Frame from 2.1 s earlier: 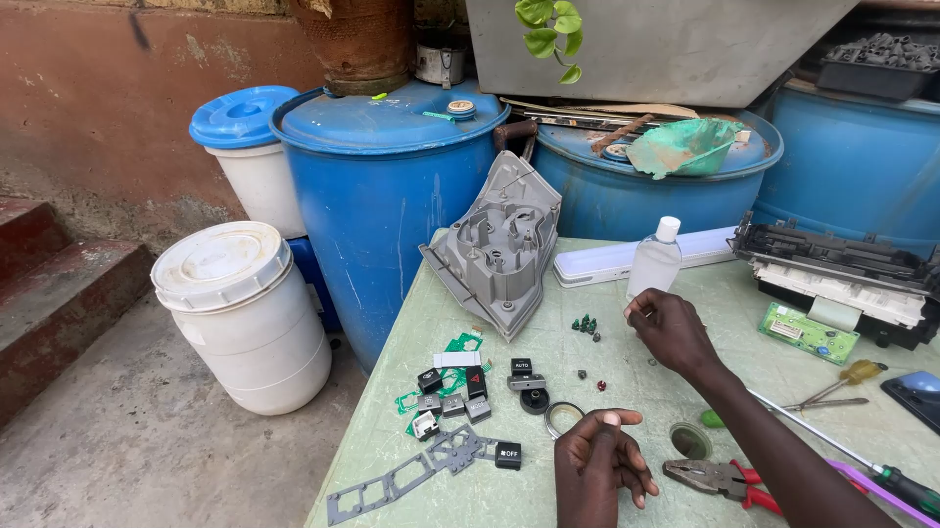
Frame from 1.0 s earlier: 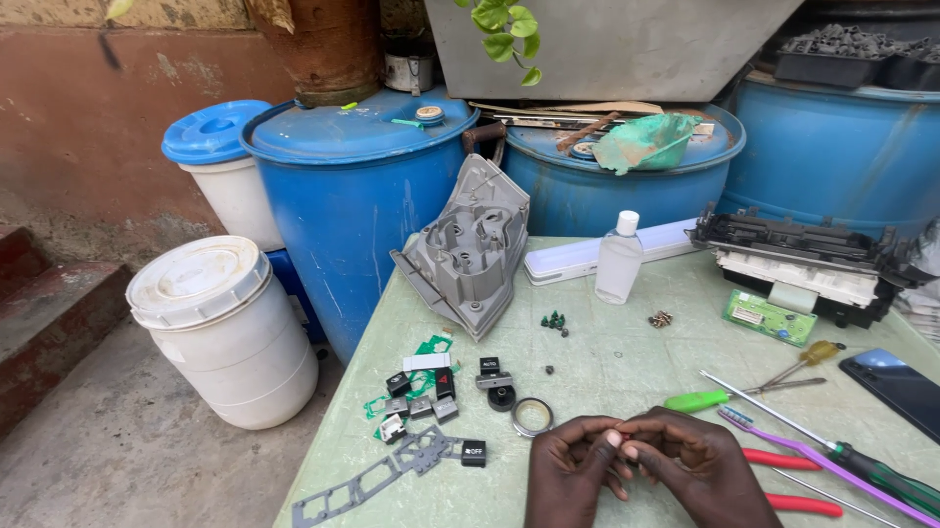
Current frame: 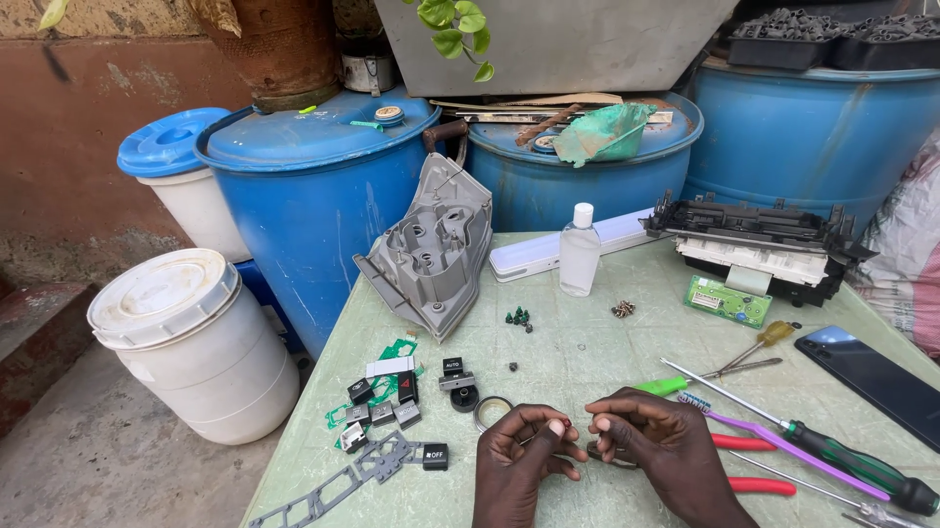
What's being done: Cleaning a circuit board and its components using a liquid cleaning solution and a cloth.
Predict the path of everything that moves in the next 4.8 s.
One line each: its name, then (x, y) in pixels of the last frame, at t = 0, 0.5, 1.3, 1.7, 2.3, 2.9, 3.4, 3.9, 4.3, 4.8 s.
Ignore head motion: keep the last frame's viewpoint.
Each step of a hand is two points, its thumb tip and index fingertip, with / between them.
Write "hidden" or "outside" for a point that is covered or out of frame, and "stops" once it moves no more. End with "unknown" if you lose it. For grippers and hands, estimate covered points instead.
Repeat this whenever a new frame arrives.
tiny red-capped bulb: (566, 424) (563, 425) (567, 425) (573, 435) (582, 437) (577, 442) (575, 428) (576, 422) (538, 319) (528, 329)
left hand: (561, 422)/(568, 425) (558, 421)/(569, 419) (560, 420)/(573, 420) (565, 424)/(578, 421) (576, 428)/(587, 428) (576, 435)/(581, 434) (564, 427)/(569, 420) (566, 424)/(564, 399) (542, 403)/(566, 412) (538, 406)/(562, 414)
right hand: (597, 425)/(583, 412) (593, 431)/(587, 423) (588, 434)/(587, 425) (592, 429)/(581, 419) (587, 431)/(582, 426) (582, 437)/(581, 444) (585, 439)/(572, 418) (585, 424)/(581, 422) (539, 316)/(537, 321) (531, 315)/(529, 317)

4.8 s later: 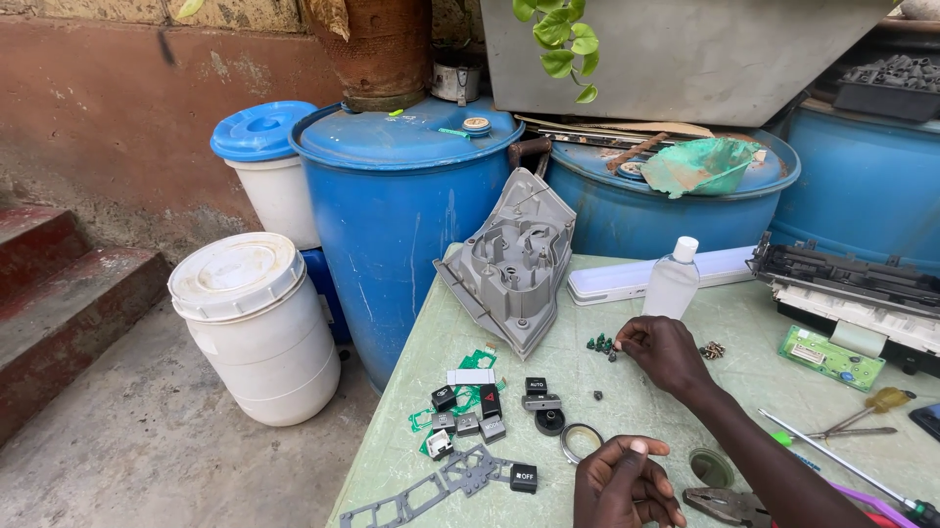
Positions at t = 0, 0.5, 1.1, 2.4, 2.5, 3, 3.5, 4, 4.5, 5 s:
tiny bulb in gray socket: hidden hidden (656, 371) (668, 407) (695, 473) (734, 508) (750, 504) (739, 509) (737, 508) (742, 514)
left hand: (643, 441)/(669, 454) (645, 444)/(671, 452) (648, 447)/(669, 455) (647, 442)/(660, 436) (699, 471)/(706, 459) (735, 515)/(734, 504) stops
right hand: (618, 343)/(616, 345) (648, 364)/(640, 368) (653, 387)/(645, 386) (663, 413)/(652, 412) (697, 476)/(676, 463) (727, 527)/(709, 472) (767, 505)/(776, 509) (752, 524)/(734, 496) (742, 526)/(736, 507) outside/(746, 510)

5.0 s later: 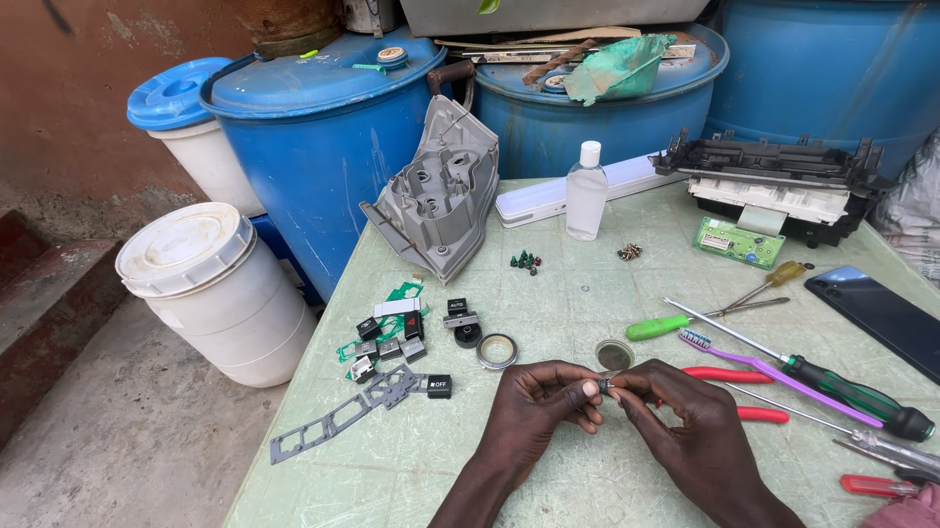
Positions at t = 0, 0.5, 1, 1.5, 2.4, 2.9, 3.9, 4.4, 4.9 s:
tiny bulb in gray socket: (605, 386) (600, 387) (601, 379) (600, 379) (544, 261) (537, 264) hidden hidden hidden
long gray button: (461, 320) (461, 320) (461, 320) (461, 320) (461, 320) (461, 320) (461, 320) (450, 304) hidden
left hand: (596, 386)/(603, 383) (596, 384)/(598, 390) (593, 379)/(596, 377) (599, 387)/(597, 371) (561, 347)/(569, 348) (561, 347)/(574, 354) (572, 356)/(581, 386) (570, 360)/(574, 393) (574, 369)/(579, 396)
right hand: (615, 400)/(606, 381) (608, 395)/(598, 384) (614, 394)/(608, 375) (609, 394)/(603, 373) (544, 263)/(543, 262) (541, 262)/(538, 259) (511, 276)/(510, 266) (453, 312)/(448, 298) (459, 307)/(453, 292)

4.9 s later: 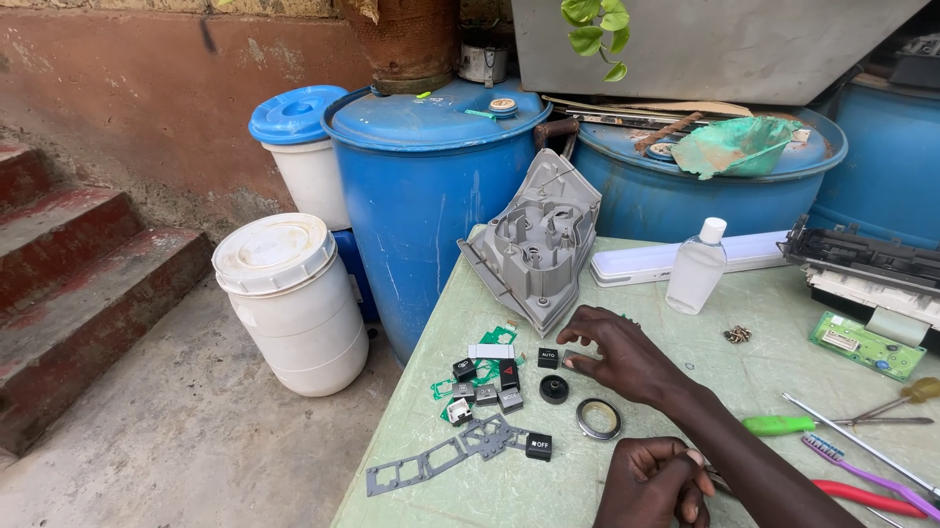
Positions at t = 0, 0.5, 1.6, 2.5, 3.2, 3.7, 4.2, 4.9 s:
black hazard button: (508, 374) (517, 350) hidden hidden hidden hidden hidden (553, 367)
black square button: (464, 370) (464, 370) (464, 370) (464, 370) (487, 344) hidden hidden (511, 355)
red-handled pliers: (844, 496) (844, 496) (844, 496) (844, 496) (844, 496) (844, 496) (844, 496) outside
purple toothbrush: (874, 475) (874, 475) (874, 475) (874, 475) (874, 475) (874, 475) (874, 475) (903, 484)
black and green screwdriver: (881, 461) (881, 461) (881, 461) (881, 461) (881, 461) (881, 461) (881, 461) outside
left hand: (701, 457)/(711, 489) (694, 464)/(709, 467) (681, 477)/(673, 475) (673, 471)/(660, 491) unknown
right hand: (565, 363)/(559, 347) (529, 356)/(504, 348) (514, 353)/(509, 345) (528, 334)/(507, 343) (499, 350)/(484, 341) (477, 380)/(448, 377) (488, 385)/(458, 358) (939, 524)/(922, 493)

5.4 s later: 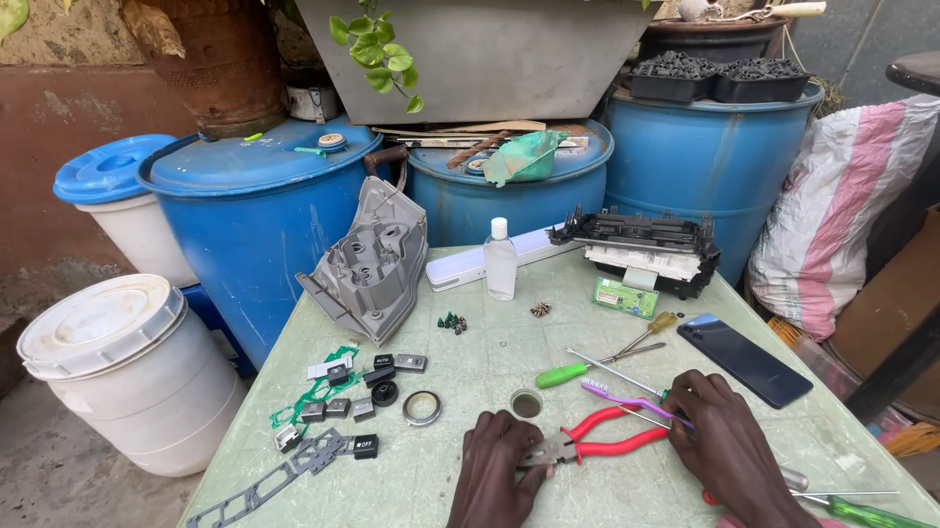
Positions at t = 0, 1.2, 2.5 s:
red-handled pliers: (567, 444) (579, 462) (584, 464)
purple toothbrush: (643, 405) (665, 416) (646, 408)
lime green screwdriver: (580, 368) (591, 394) (606, 408)
black and green screwdriver: (668, 396) (698, 400) (758, 433)
left hand: (550, 474)/(542, 442) (583, 410)/(580, 403) (590, 486)/(585, 424)
right hand: (676, 425)/(667, 417) (710, 421)/(690, 389) (671, 444)/(640, 405)

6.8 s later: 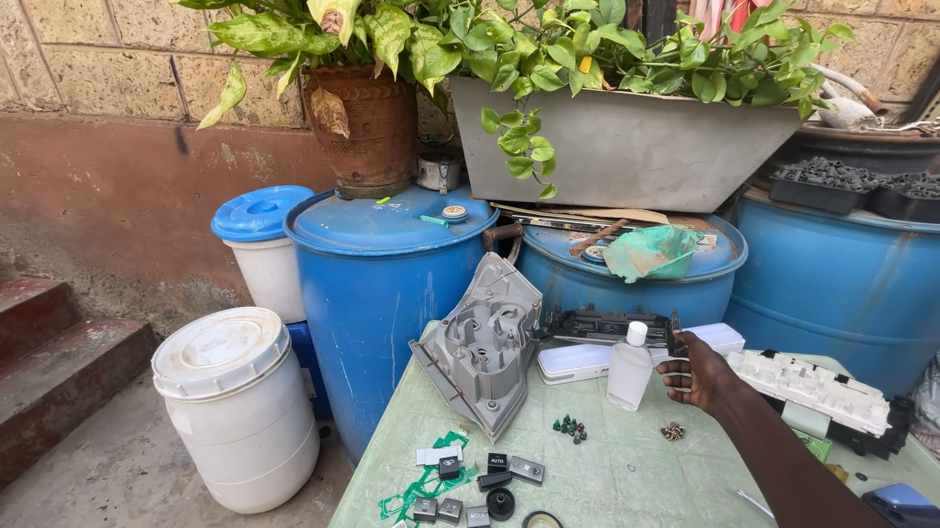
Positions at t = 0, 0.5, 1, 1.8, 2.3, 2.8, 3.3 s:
black plastic frame: (609, 327) (608, 328) (627, 323) (636, 349) (634, 373) (629, 373) (624, 372)
clear bottle with white cap: (630, 370) (630, 370) (630, 370) (637, 391) (645, 396) stops
right hand: (677, 334)/(670, 349) (676, 334)/(669, 342) (703, 360)/(695, 358) (719, 408)/(700, 401) (708, 428)/(717, 424) (699, 423)/(709, 428) (698, 430)/(704, 440)

